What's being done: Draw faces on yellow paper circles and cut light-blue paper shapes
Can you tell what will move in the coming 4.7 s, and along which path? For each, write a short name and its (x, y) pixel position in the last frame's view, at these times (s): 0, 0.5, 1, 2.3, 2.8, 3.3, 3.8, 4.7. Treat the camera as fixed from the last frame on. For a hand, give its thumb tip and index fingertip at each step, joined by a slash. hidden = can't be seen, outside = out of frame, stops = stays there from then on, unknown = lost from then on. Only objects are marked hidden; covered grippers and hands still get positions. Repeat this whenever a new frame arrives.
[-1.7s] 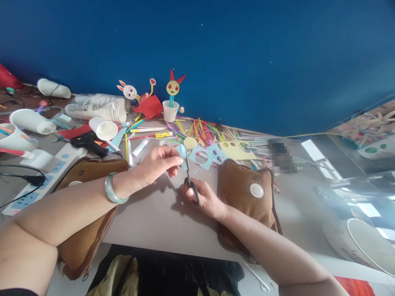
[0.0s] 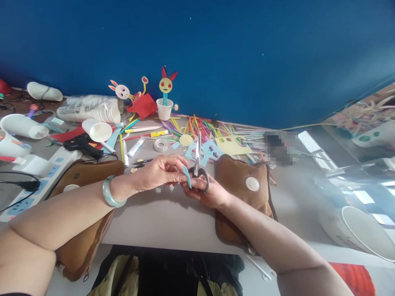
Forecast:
black-handled scissors: (197, 164) (203, 162) (194, 165) (183, 174) (182, 173) (204, 162) (203, 163) (195, 166)
small light-blue paper strip: (187, 176) (184, 167) (175, 155) (171, 148) (169, 147) (179, 163) (181, 165) (183, 175)
left hand: (188, 177)/(185, 177) (186, 174)/(185, 173) (182, 163)/(175, 170) (177, 156)/(171, 162) (177, 154)/(169, 161) (189, 169)/(180, 175) (187, 174)/(183, 174) (187, 179)/(186, 178)
right hand: (189, 180)/(189, 183) (189, 173)/(193, 179) (184, 177)/(189, 183) (176, 189)/(186, 192) (177, 184)/(186, 193) (189, 174)/(190, 181) (187, 177)/(191, 181) (188, 186)/(188, 185)

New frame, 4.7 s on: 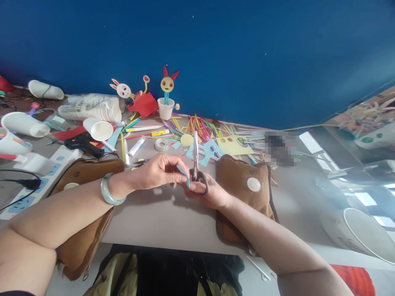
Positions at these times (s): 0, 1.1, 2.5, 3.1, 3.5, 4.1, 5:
black-handled scissors: (196, 166) (186, 173) (197, 169) (190, 170) (193, 177) stops
small light-blue paper strip: (184, 174) (173, 148) (167, 141) (172, 150) (177, 154) (178, 156) (178, 149)
left hand: (188, 179)/(188, 178) (176, 153)/(173, 157) (173, 146)/(168, 149) (177, 155)/(175, 156) (181, 157)/(182, 159) (179, 151)/(179, 158) (179, 156)/(177, 158)
right hand: (189, 186)/(189, 184) (177, 189)/(188, 192) (206, 174)/(205, 169) (199, 180)/(198, 176) (179, 151)/(173, 147) (181, 150)/(186, 155) (179, 150)/(186, 155)

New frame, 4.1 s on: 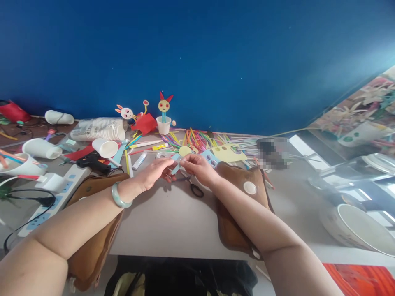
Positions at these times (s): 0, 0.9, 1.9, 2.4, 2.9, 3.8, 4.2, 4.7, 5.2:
small light-blue paper strip: (177, 167) (176, 161) (175, 158) (175, 173) (167, 171) (176, 163) (173, 155) (175, 157) (173, 159)
small light-blue paper strip: hidden (181, 158) (180, 159) (179, 182) (178, 183) (183, 159) stops
left hand: (177, 162)/(178, 168) (178, 166)/(176, 168) (177, 166)/(174, 168) (174, 166)/(165, 173) (173, 179)/(169, 183) (181, 171)/(175, 176) (177, 162)/(173, 167) (178, 165)/(176, 168) (176, 167)/(174, 171)
right hand: (179, 161)/(184, 165) (177, 161)/(184, 166) (177, 162)/(182, 165) (181, 179)/(177, 177) (179, 181)/(177, 180) (180, 159)/(188, 162) (179, 159)/(186, 164) (178, 160)/(186, 163) (177, 162)/(184, 164)

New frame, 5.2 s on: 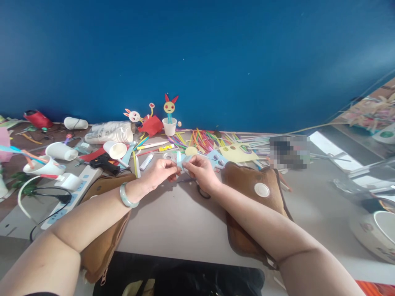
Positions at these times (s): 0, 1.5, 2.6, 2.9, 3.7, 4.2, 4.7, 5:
small light-blue paper strip: (179, 160) (173, 153) (152, 131) (158, 136) (160, 137) (145, 126) (157, 158) (166, 145)
white glue stick: (146, 162) (146, 162) (146, 162) (146, 162) (146, 162) (146, 162) (155, 161) (162, 161)
left hand: (182, 168)/(179, 172) (177, 161)/(174, 167) (158, 139)/(156, 143) (163, 143)/(161, 149) (165, 144)/(163, 149) (151, 134)/(149, 139) (150, 165)/(150, 167) (168, 153)/(163, 158)
right hand: (182, 163)/(190, 165) (186, 159)/(191, 164) (190, 168)/(194, 170) (192, 164)/(195, 166) (188, 162)/(190, 165) (180, 176)/(181, 178) (186, 165)/(186, 168) (194, 152)/(197, 155)

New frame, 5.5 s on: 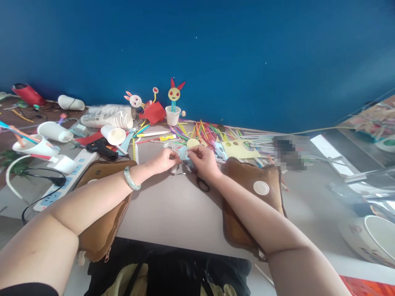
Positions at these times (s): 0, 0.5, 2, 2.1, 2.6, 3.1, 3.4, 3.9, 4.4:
small light-blue paper strip: (181, 153) (182, 152) (178, 141) (179, 142) (175, 139) (174, 141) stops
white glue stick: (175, 168) (176, 167) (182, 146) (183, 146) (180, 152) (181, 153) stops
left hand: (184, 161)/(176, 166) (182, 160)/(178, 164) (183, 152)/(182, 157) (184, 152)/(183, 158) (178, 149)/(178, 157) (179, 153)/(179, 160) stops
right hand: (189, 153)/(188, 153) (185, 154)/(185, 154) (176, 164)/(179, 159) (180, 159)/(180, 153) (182, 160)/(179, 163) (176, 164)/(179, 166) (180, 170)/(172, 173) (184, 165)/(177, 167) (177, 169)/(181, 169)

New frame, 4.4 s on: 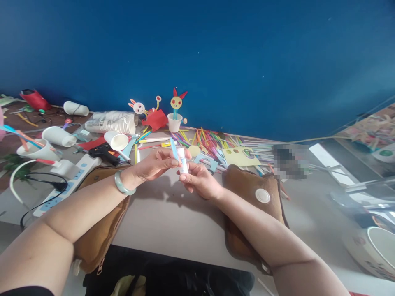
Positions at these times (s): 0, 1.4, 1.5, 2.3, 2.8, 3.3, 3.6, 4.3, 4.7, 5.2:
small light-blue paper strip: (175, 150) (176, 148) (176, 145) (176, 146) (178, 148) (182, 157) stops
white glue stick: (183, 162) (183, 161) (183, 157) (194, 147) (198, 155) (186, 164) (186, 165) (190, 166) stops
left hand: (180, 162)/(179, 167) (182, 161)/(179, 168) (181, 156)/(179, 163) (180, 152)/(181, 157) (180, 153)/(180, 160) (183, 165)/(179, 174) (184, 166)/(182, 173) (180, 161)/(179, 166) stops
right hand: (179, 176)/(183, 175) (180, 174)/(176, 176) (183, 165)/(177, 169) (196, 155)/(196, 146) (211, 146)/(206, 155) (190, 154)/(184, 159) (191, 154)/(186, 160) (190, 171)/(189, 162) (187, 171)/(186, 162) (192, 171)/(191, 163)

